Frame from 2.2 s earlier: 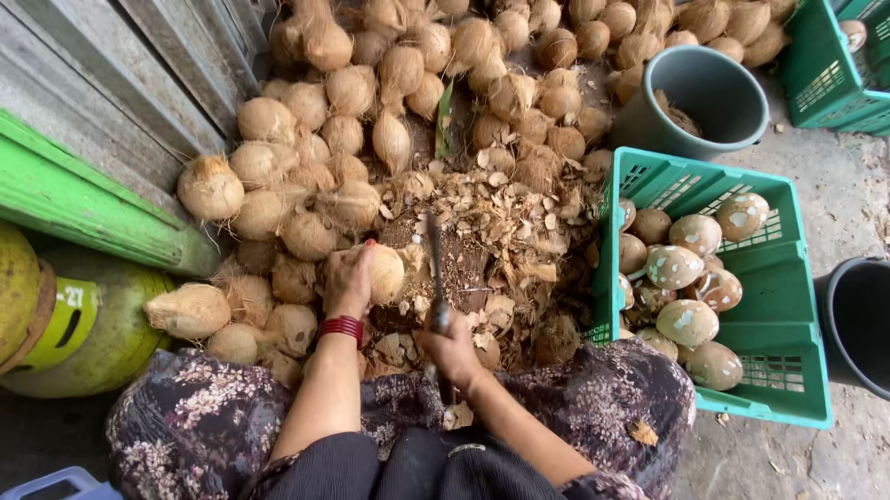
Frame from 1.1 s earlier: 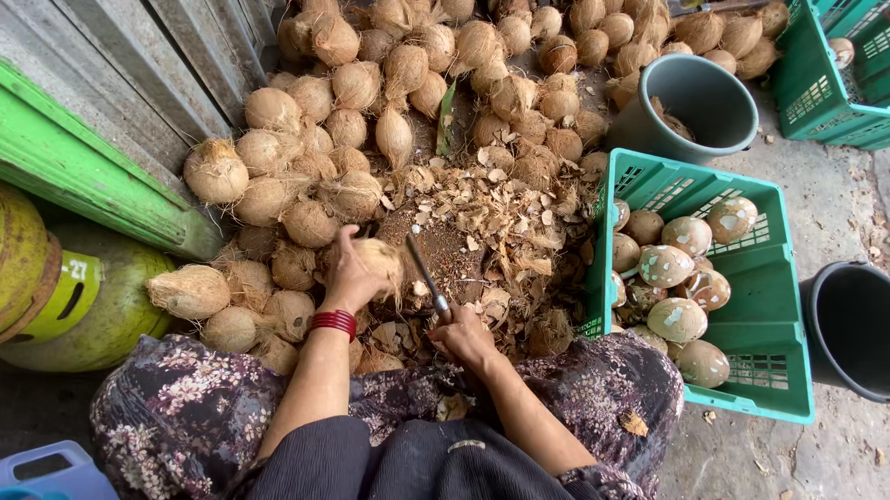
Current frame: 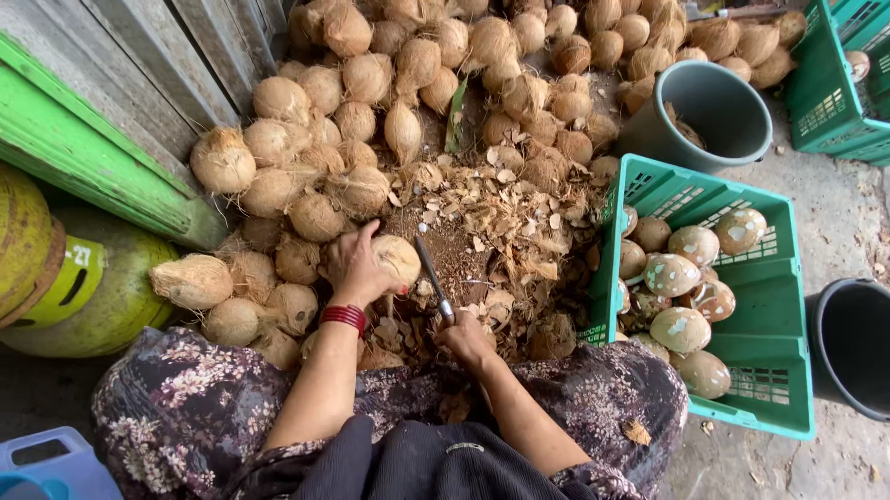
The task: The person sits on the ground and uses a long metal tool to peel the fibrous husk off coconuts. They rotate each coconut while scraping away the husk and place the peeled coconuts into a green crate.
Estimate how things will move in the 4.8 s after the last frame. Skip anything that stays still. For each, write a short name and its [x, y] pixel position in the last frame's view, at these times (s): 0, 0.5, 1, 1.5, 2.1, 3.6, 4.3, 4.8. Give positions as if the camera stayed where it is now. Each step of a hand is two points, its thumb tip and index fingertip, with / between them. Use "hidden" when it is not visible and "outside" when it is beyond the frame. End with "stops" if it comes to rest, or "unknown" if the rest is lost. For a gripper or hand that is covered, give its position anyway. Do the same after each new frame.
long metal machete: [437, 289] [448, 264] [443, 270] [425, 264] [475, 250] [427, 281] [424, 288] [442, 278]
left hand: [404, 292]/[377, 227] [397, 293]/[381, 227] [402, 299]/[392, 231] [411, 287]/[387, 227] [408, 289]/[395, 227] [415, 280]/[400, 224] [410, 285]/[405, 233] [414, 283]/[399, 232]
right hand: [440, 338]/[441, 330] [430, 323]/[438, 325] [430, 331]/[439, 331] [427, 327]/[433, 324] [434, 316]/[439, 315] [427, 322]/[429, 316] [427, 338]/[429, 329] [431, 330]/[433, 323]

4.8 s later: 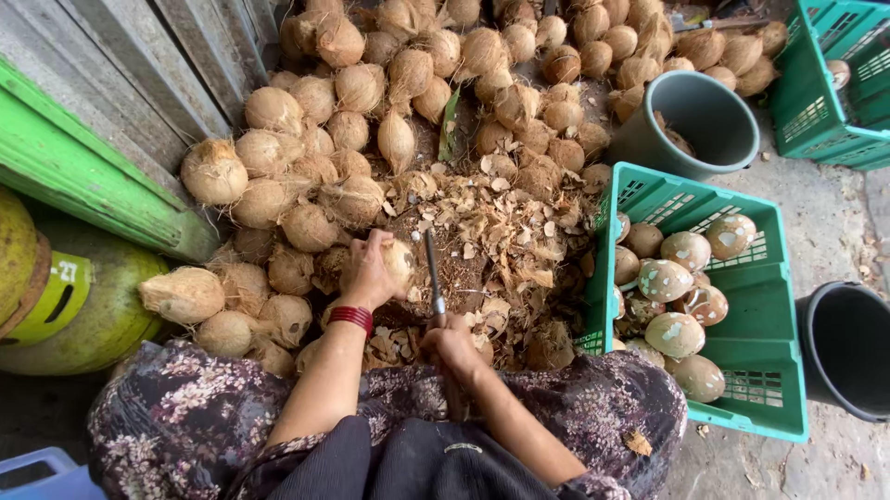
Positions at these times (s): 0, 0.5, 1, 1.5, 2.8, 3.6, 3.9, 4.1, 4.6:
long metal machete: [435, 289] [425, 285] [426, 299] [423, 281] [411, 297] [408, 301] [411, 275] [422, 295] [428, 271]

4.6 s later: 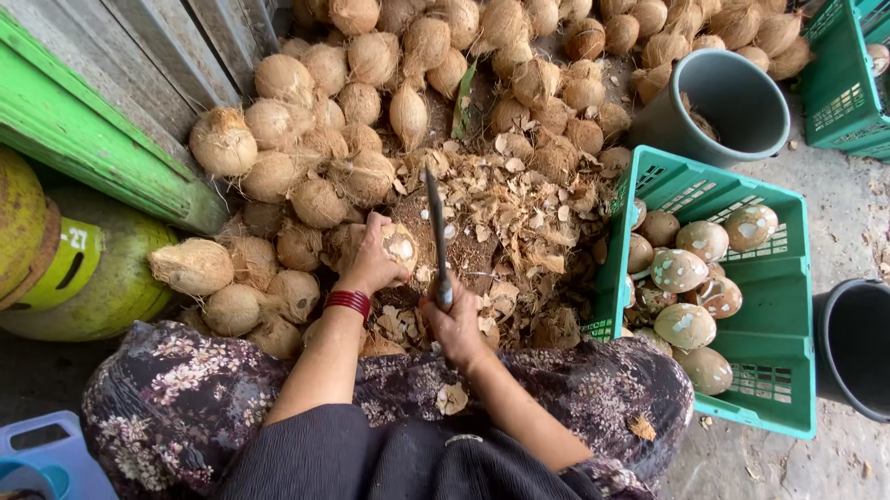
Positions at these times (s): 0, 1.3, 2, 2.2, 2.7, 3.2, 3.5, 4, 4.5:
long metal machete: [439, 250] [432, 273] [428, 277] [429, 277] [425, 275] [434, 262] [434, 277] [429, 269] [439, 268]
right hand: [426, 309]/[431, 306] [424, 319]/[426, 315] [445, 325]/[439, 318] [441, 324]/[432, 314] [444, 322]/[434, 318] [433, 320]/[435, 316] stops

